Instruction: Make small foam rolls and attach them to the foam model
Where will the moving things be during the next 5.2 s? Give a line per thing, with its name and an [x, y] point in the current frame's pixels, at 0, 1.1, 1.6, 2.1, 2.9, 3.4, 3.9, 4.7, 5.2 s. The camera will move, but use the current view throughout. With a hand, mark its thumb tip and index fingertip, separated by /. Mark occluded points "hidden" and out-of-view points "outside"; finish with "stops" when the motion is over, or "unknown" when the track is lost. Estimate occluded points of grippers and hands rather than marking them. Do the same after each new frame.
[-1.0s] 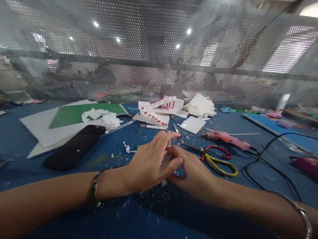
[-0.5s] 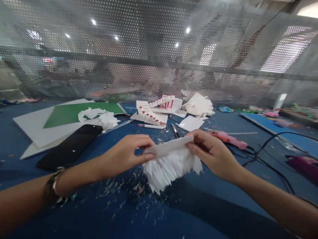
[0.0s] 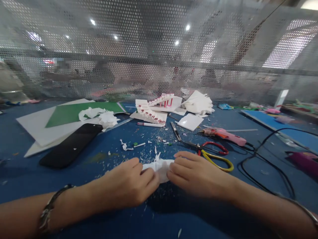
white fringed foam sheet: [160, 170] [158, 176] [158, 175] [162, 174] [155, 173] [155, 166] [157, 149] [158, 160] [152, 177]
left hand: [150, 177]/[150, 180] [144, 192]/[138, 192] [145, 191]/[144, 190] [144, 186]/[143, 189] [135, 188]/[138, 184] [132, 169]/[138, 172] [131, 148]/[134, 150] [138, 157]/[152, 157] [134, 188]/[134, 192]
right hand: [173, 176]/[173, 180] [179, 181]/[171, 187] [179, 187]/[174, 186] [179, 177]/[180, 186] [178, 186]/[177, 190] [175, 170]/[175, 175] [173, 137]/[174, 143] [179, 166]/[169, 167] [172, 186]/[173, 190]

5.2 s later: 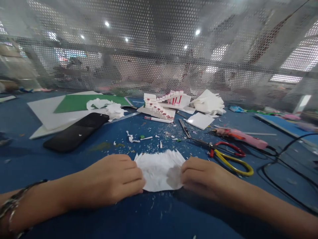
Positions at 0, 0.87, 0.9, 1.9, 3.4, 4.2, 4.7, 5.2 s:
white fringed foam sheet: [160, 171] [165, 155] [165, 155] [162, 154] [156, 153] stops
left hand: [141, 181]/[140, 186] [153, 183]/[147, 187] [153, 182]/[146, 188] [149, 180]/[146, 184] [155, 178]/[151, 187] [147, 174]/[142, 181] [141, 173]/[144, 174] [147, 179]/[147, 177]
right hand: [184, 185]/[184, 189] [157, 185]/[159, 186] [158, 185]/[160, 186] [161, 179]/[161, 184] [163, 179]/[166, 185] [161, 175]/[164, 180] [163, 173]/[164, 177] [162, 178]/[162, 180]

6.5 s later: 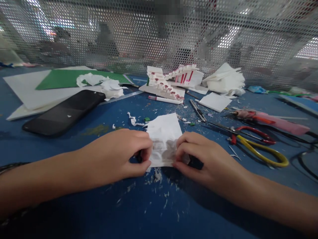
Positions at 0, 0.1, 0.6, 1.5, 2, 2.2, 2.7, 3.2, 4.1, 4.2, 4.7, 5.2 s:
white fringed foam sheet: [164, 139] [164, 139] [167, 136] [177, 145] [182, 149] [182, 149] [182, 149] [183, 152] [179, 154] [179, 154] [180, 172] [180, 179]
left hand: [145, 160]/[142, 162] [144, 162]/[150, 163] [162, 169]/[164, 163] [179, 158]/[173, 163] [178, 157]/[177, 166] [179, 157]/[176, 170] [180, 157]/[177, 160] [181, 156]/[175, 162] [183, 165]/[178, 167] [183, 168]/[177, 169] [181, 164]/[178, 167] [182, 165]/[180, 165]
right hand: [176, 162]/[179, 166] [178, 162]/[178, 165] [182, 170]/[178, 171] [189, 158]/[177, 149] [186, 170]/[183, 173] [187, 169]/[183, 176] [181, 177]/[178, 169] [184, 168]/[182, 167] [185, 161]/[188, 167] [185, 163]/[188, 169] [189, 164]/[193, 170] [187, 160]/[189, 158]

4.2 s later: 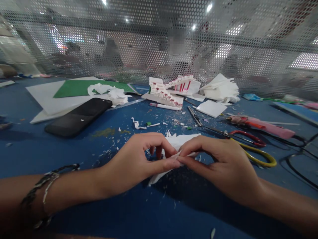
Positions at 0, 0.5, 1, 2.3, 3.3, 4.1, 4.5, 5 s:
white fringed foam sheet: [175, 150] [175, 163] [175, 168] [181, 168] [181, 168] [178, 168] [174, 173] [175, 173]
left hand: [178, 161]/[173, 163] [176, 157]/[174, 160] [177, 157]/[175, 158] [179, 161]/[184, 157] [179, 161]/[184, 163] [176, 158]/[177, 164] [176, 160]/[177, 167] [178, 162]/[177, 166]
right hand: [180, 157]/[182, 162] [182, 156]/[185, 161] [181, 154]/[183, 152] [184, 158]/[189, 166] [187, 160]/[192, 169] [187, 168]/[182, 163] [188, 167]/[182, 169] [182, 159]/[187, 164]

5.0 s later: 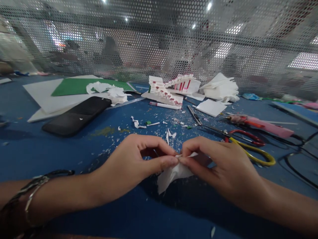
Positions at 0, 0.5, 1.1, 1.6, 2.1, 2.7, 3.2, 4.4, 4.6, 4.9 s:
white fringed foam sheet: [175, 172] [179, 169] [178, 176] [186, 174] [185, 181] [195, 214] [170, 171] [185, 110] [186, 121] [186, 123]
left hand: [178, 161]/[177, 165] [174, 163]/[179, 165] [176, 163]/[178, 160] [179, 172]/[188, 167] [176, 162]/[178, 162] [186, 184]/[181, 183] [171, 137]/[167, 138] [178, 86]/[170, 90] [182, 93]/[174, 98] [179, 101]/[173, 104]
right hand: [182, 158]/[187, 163] [184, 163]/[189, 168] [184, 165]/[188, 168] [182, 166]/[190, 174] [182, 162]/[184, 166] [190, 154]/[195, 153] [172, 183]/[175, 132] [194, 101]/[194, 73] [182, 102]/[178, 96] [182, 106]/[177, 104]

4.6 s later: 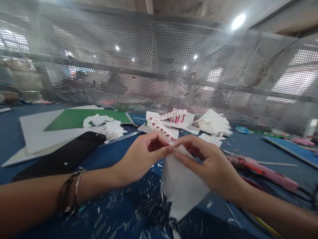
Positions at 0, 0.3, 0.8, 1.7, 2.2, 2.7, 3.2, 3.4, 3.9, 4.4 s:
white fringed foam sheet: [181, 183] [182, 185] [181, 185] [178, 183] [181, 188] [186, 190] [191, 190] [187, 186] [183, 179] [185, 182]
left hand: [176, 148]/[169, 150] [174, 155]/[168, 156] [176, 163]/[173, 160] [175, 163]/[173, 162] [176, 163]/[180, 160] [176, 162]/[178, 163] [177, 166]/[177, 166] [176, 165]/[176, 164] [176, 163]/[177, 163] [171, 165]/[179, 154]
right hand: [177, 156]/[173, 149] [177, 160]/[172, 158] [185, 163]/[178, 166] [180, 162]/[182, 165] [177, 164]/[175, 166] [178, 166]/[175, 167] [180, 165]/[181, 169] [181, 166]/[178, 165] [184, 163]/[179, 167] [179, 164]/[179, 167]

